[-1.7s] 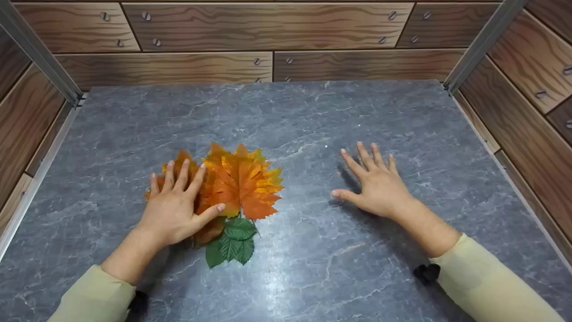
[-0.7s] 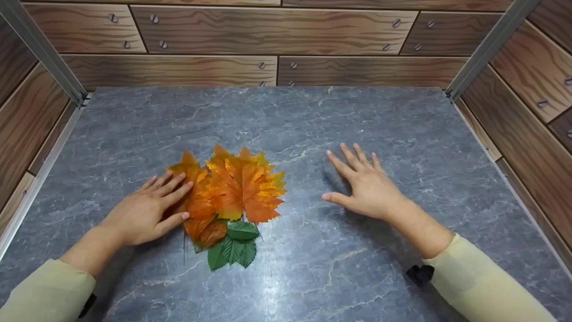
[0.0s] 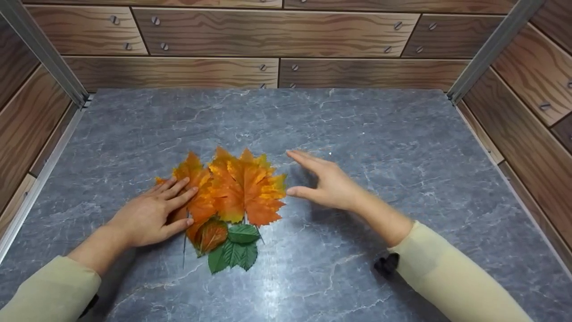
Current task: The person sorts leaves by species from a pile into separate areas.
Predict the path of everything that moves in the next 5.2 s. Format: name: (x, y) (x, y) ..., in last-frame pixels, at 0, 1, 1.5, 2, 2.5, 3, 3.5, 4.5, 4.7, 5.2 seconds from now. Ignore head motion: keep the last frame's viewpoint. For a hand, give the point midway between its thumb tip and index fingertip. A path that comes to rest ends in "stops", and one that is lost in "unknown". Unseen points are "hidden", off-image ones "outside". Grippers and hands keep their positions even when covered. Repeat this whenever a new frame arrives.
large orange maple leaf: (246, 187) (246, 187) (247, 185) (248, 176) (250, 163) (314, 111) (371, 105) (371, 121) (372, 122) (376, 125)
small green leaf: (248, 256) (248, 256) (248, 256) (262, 245) (282, 228) stops
right hand: (296, 175) (266, 191) (267, 190) (273, 177) (289, 152) (343, 122) (390, 116) (393, 131) (396, 130) (407, 121)

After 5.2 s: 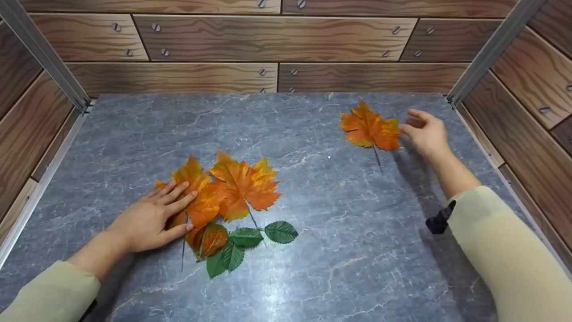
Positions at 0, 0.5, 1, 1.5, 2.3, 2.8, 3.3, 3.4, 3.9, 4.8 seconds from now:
large orange maple leaf: (244, 185) (244, 185) (244, 185) (241, 185) (241, 177) (254, 163) (276, 134) (280, 130) (314, 113) (320, 133)
small green leaf: (281, 232) (281, 232) (281, 232) (281, 232) (275, 231) (274, 225) (286, 220) (290, 221) (303, 219) (303, 219)
right hand: (406, 125) (332, 129) (271, 163) (262, 183) (264, 178) (274, 164) (305, 130) (311, 125) (339, 119) (345, 137)

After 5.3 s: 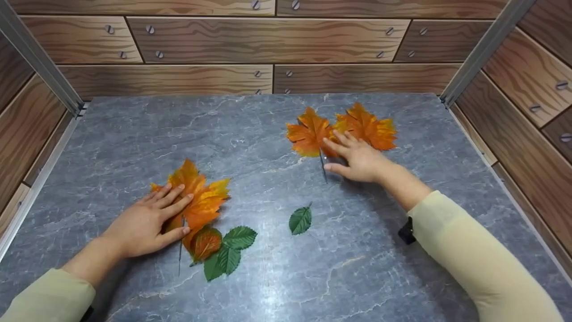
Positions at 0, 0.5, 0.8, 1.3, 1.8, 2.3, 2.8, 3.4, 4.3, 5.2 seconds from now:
large orange maple leaf: (194, 196) (194, 196) (194, 196) (194, 196) (194, 196) (189, 196) (191, 194) (184, 185) (225, 118) (264, 124)

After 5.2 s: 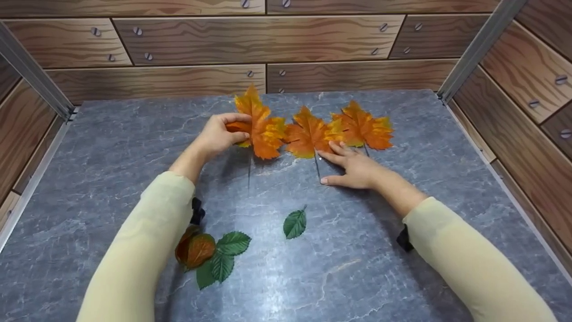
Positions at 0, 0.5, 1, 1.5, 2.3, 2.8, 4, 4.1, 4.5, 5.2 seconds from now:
large orange maple leaf: (256, 126) (251, 133) (252, 136) (254, 137) (250, 142) stops
left hand: (260, 134) (257, 139) (255, 137) (255, 136) (238, 129) (220, 170) (196, 238) (197, 239) (198, 241) (196, 237)

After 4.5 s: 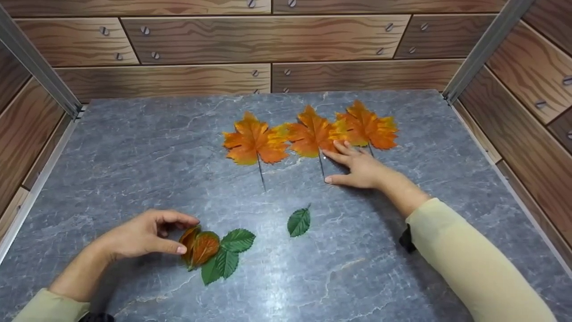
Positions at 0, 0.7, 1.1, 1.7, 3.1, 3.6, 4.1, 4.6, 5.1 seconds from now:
small orange-brown leaf: (189, 236) (187, 231) (181, 217) (173, 205) (204, 188) (219, 190) (226, 187) (219, 186) (192, 185)
left hand: (203, 238) (201, 234) (197, 223) (199, 208) (220, 192) (235, 190) (244, 189) (235, 186) (208, 184)

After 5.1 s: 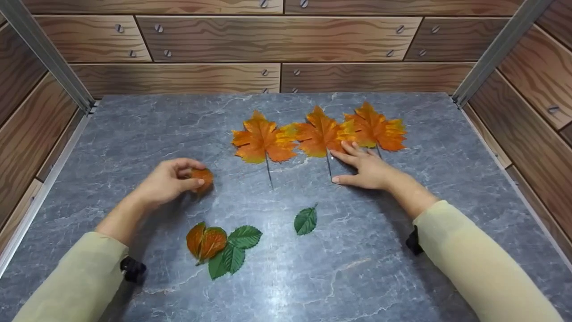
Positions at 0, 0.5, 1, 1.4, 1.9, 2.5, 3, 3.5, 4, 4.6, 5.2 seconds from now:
small orange-brown leaf: (201, 181) (173, 184) stops
small orange-brown leaf: (195, 241) (195, 241) (195, 241) (195, 241) (195, 241) (195, 241) (195, 241) (198, 237) (197, 235) (192, 236) (191, 204)
left hand: (216, 180) (190, 182) (187, 184) (187, 180) (183, 178) (187, 194) (206, 232) (215, 237) (212, 235) (210, 238) (203, 210)

